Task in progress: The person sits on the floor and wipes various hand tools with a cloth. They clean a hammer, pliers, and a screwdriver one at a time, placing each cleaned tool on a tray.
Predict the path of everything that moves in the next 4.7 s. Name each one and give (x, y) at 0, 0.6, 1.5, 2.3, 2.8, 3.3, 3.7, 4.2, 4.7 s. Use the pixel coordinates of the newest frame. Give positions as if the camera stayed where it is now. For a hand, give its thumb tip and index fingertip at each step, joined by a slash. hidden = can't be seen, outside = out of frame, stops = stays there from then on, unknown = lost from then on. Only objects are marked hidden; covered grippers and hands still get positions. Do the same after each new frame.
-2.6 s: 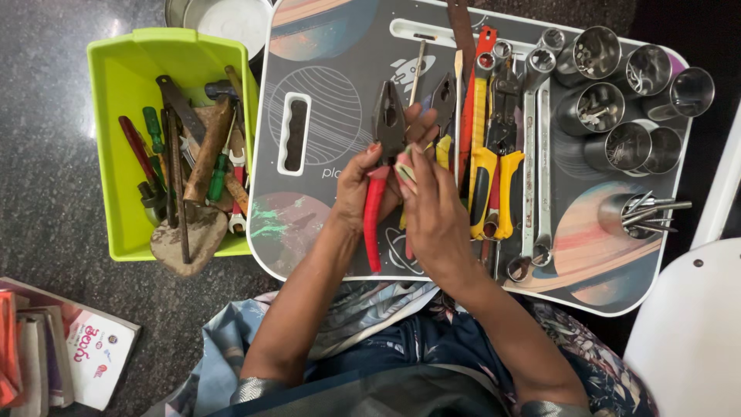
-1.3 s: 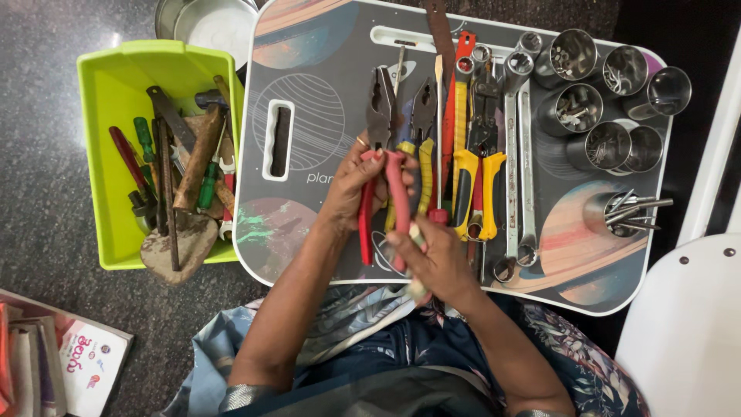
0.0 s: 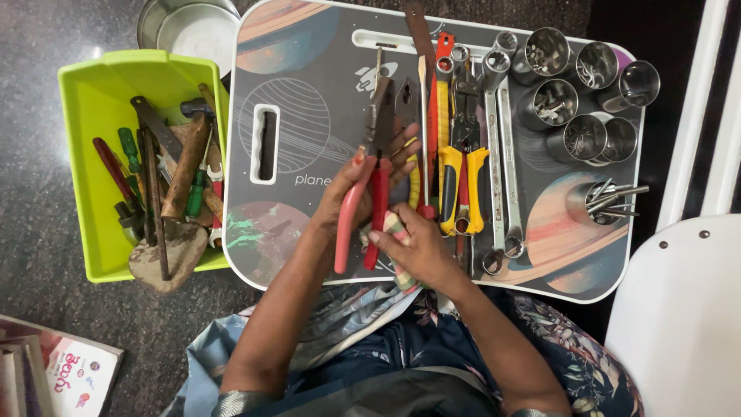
red-handled pliers: (374, 162) (392, 140) (402, 135) (403, 136) (403, 137) (414, 135) stops
pink and green striped cloth: (398, 241) (431, 235) (427, 218) (420, 206) (419, 202) (431, 207) (429, 202) (426, 207) (419, 203)
yellow-handled screwdriver: (376, 81) (376, 81) (376, 81) (396, 122) (386, 123) (380, 115) (380, 115) (386, 133) (387, 126)
left hand: (363, 158)/(399, 121) (374, 151)/(385, 137) (397, 170)/(383, 131) (392, 169)/(386, 130) (388, 169)/(384, 133) (397, 168)/(397, 132) (400, 169)/(402, 130) (399, 167)/(389, 116) (399, 167)/(392, 127)
right hand: (374, 234)/(385, 226) (418, 211)/(412, 200) (410, 201)/(426, 171) (410, 203)/(430, 173) (409, 203)/(429, 201) (423, 203)/(439, 191) (422, 199)/(440, 185) (412, 201)/(438, 176) (414, 203)/(424, 174)

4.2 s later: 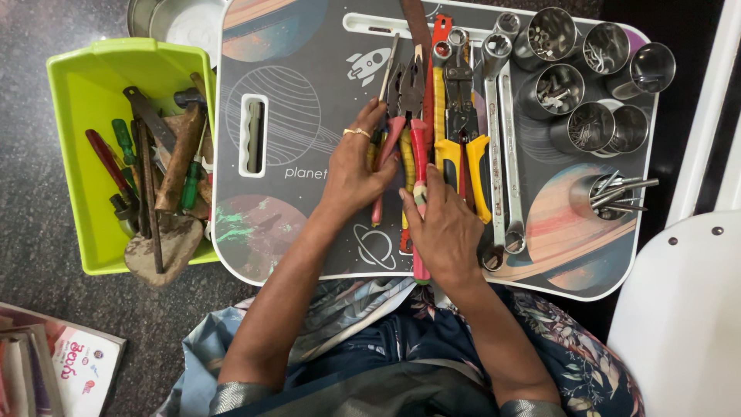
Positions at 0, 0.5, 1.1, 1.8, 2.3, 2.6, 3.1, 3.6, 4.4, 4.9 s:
pink and green striped cloth: (419, 199) (412, 195) (421, 182) (405, 184) (409, 181) (411, 178) (411, 172) stops
wooden-handled hammer: (182, 151) (182, 151) (182, 151) (182, 151) (182, 151) (182, 151) (182, 151) (182, 151) (187, 151) (155, 146)
yellow-handled screwdriver: (377, 122) (378, 114) (356, 132) stops
left hand: (392, 158)/(381, 105) (391, 157)/(384, 116) (386, 157)/(378, 121) (388, 164)/(376, 124) (388, 170)/(374, 126) (388, 174)/(379, 133) (383, 175)/(378, 137) (346, 196)/(337, 156) (198, 181)/(182, 181) (166, 186)/(172, 192)
right hand: (404, 193)/(431, 167) (407, 195)/(417, 165) (403, 184)/(427, 155) (403, 195)/(402, 161) (404, 187)/(406, 155) (404, 180)/(409, 146) (396, 173)/(420, 132) (398, 169)/(423, 156) stops

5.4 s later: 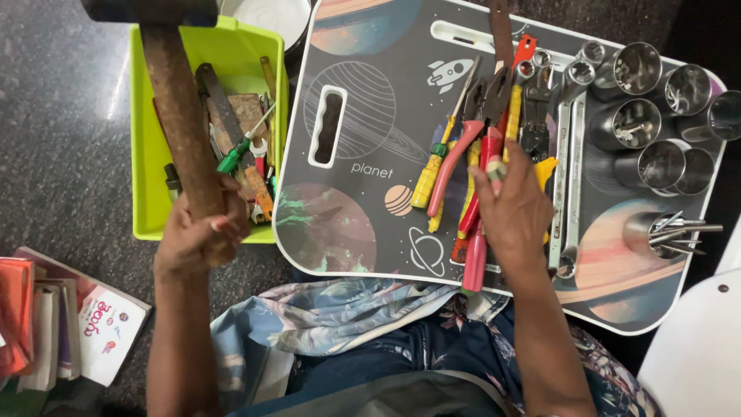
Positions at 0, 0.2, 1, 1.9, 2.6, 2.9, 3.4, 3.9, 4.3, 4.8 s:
pink and green striped cloth: (497, 173) (526, 165) (443, 191) (472, 178) (501, 158) (479, 153) (478, 152) (472, 153) (472, 155) (473, 144)
wooden-handled hammer: (182, 116) (263, 121) (400, 178) (507, 194) (498, 182) (480, 181) (478, 181) (471, 188) (469, 184) (464, 180)
left hand: (222, 222)/(239, 186) (275, 255)/(297, 220) (383, 275)/(377, 243) (401, 268)/(403, 241) (301, 221)/(289, 205) (299, 218)/(286, 201) (297, 220)/(286, 203) (296, 218)/(286, 202) (294, 215)/(285, 200) (299, 210)/(282, 180)
right hand: (473, 170)/(511, 142) (499, 152)/(539, 130) (474, 135)/(424, 134) (478, 228)/(479, 171) (472, 174)/(467, 157) (456, 172)/(453, 157) (457, 167)/(453, 158) (450, 168)/(444, 150) (447, 169)/(442, 154) (444, 161)/(442, 149)

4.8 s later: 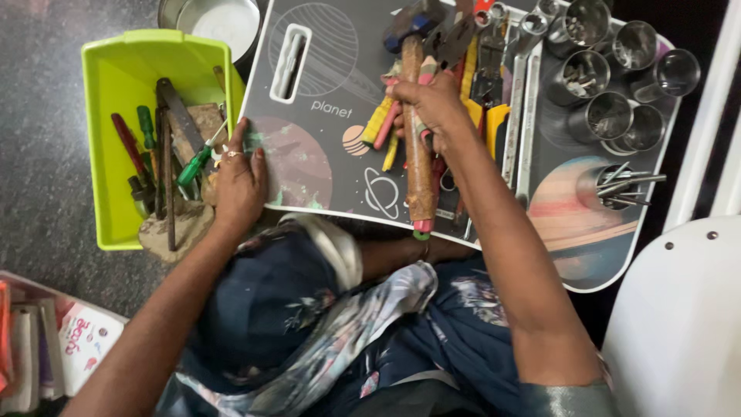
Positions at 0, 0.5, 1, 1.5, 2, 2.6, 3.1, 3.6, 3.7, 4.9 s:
pink and green striped cloth: (419, 76) (411, 72) (412, 69) (417, 69) (398, 78) (513, 77) (531, 97) (526, 124) (535, 122) (411, 169)
wooden-handled hammer: (416, 116) (414, 109) (410, 103) (411, 102) (384, 93) (439, 142) (477, 109) (462, 158) (458, 164) (445, 164)
left hand: (258, 151)/(241, 122) (256, 157)/(244, 141) (262, 163)/(244, 154) (356, 142)/(349, 113) (410, 179)/(373, 117) (400, 219)/(417, 143) (402, 182)/(439, 132) (423, 228)/(441, 160) (423, 232)/(444, 166) (410, 162)/(385, 123)
right hand: (393, 92)/(392, 87) (387, 90)/(387, 83) (384, 87)/(385, 71) (393, 81)/(394, 64) (373, 91)/(399, 40) (485, 81)/(508, 47) (591, 71)/(542, 43) (568, 78)/(531, 74) (568, 74)/(537, 74) (424, 179)/(424, 147)

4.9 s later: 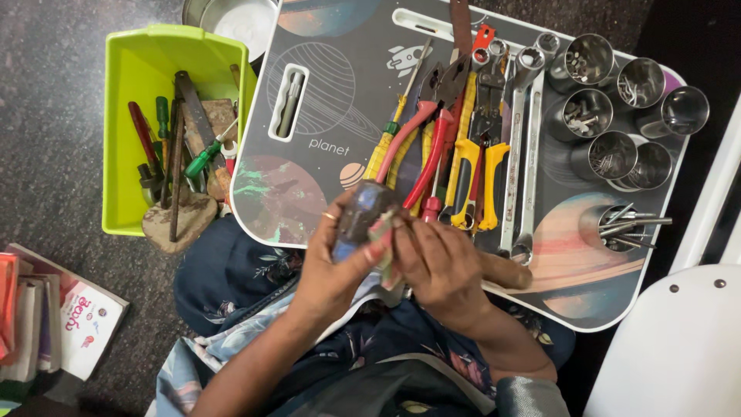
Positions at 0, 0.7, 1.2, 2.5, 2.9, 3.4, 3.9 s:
pink and green striped cloth: (388, 243) (414, 231) (401, 223) (622, 194) (618, 191) (603, 189) (579, 186)
wooden-handled hammer: (423, 243) (376, 175) (373, 149) (371, 115) (373, 119) (376, 108) (376, 107)
left hand: (382, 245)/(366, 189) (335, 93)/(378, 66) (396, 117)/(404, 86) (394, 84)/(382, 70) (403, 88)/(391, 75) (422, 116)/(386, 75) (390, 140)/(381, 135)
right hand: (402, 250)/(401, 225) (401, 291)/(365, 231) (358, 252)/(368, 199) (577, 195)/(593, 188) (572, 194)/(591, 189) (560, 195)/(592, 180) (543, 197)/(573, 188)

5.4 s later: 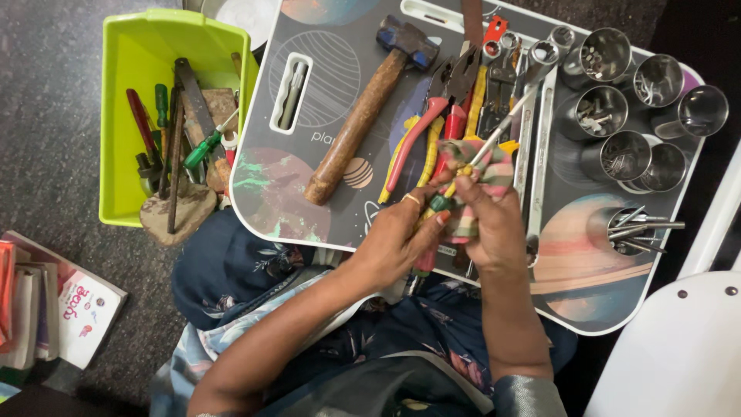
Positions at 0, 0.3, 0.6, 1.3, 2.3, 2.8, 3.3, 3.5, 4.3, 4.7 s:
pink and green striped cloth: (484, 180) (599, 166) (551, 170) (547, 171) (506, 179) (533, 183) (531, 156) (444, 149) (432, 116) (433, 100)
wooden-handled hammer: (366, 112) (366, 112) (366, 112) (395, 98) (393, 109) stops
yellow-handled screwdriver: (459, 180) (562, 183) (524, 188) (520, 191) (491, 177) (475, 217) (457, 143) (429, 142) (444, 118) (433, 100)
left hand: (440, 217)/(440, 192) (408, 180)/(388, 146) (401, 172)/(386, 146) (386, 173)/(367, 127) (463, 243)/(455, 211) (425, 274)/(426, 268) (397, 186)/(406, 163) (369, 178)/(388, 151) (392, 169)/(414, 166) (390, 158)/(388, 136)
right hand: (469, 179)/(465, 153) (577, 165)/(573, 148) (530, 175)/(526, 168) (528, 177)/(525, 166) (544, 177)/(490, 163) (530, 172)/(521, 158) (512, 157)/(543, 124) (454, 145)/(445, 117) (425, 129)/(431, 105) (404, 124)/(423, 80)

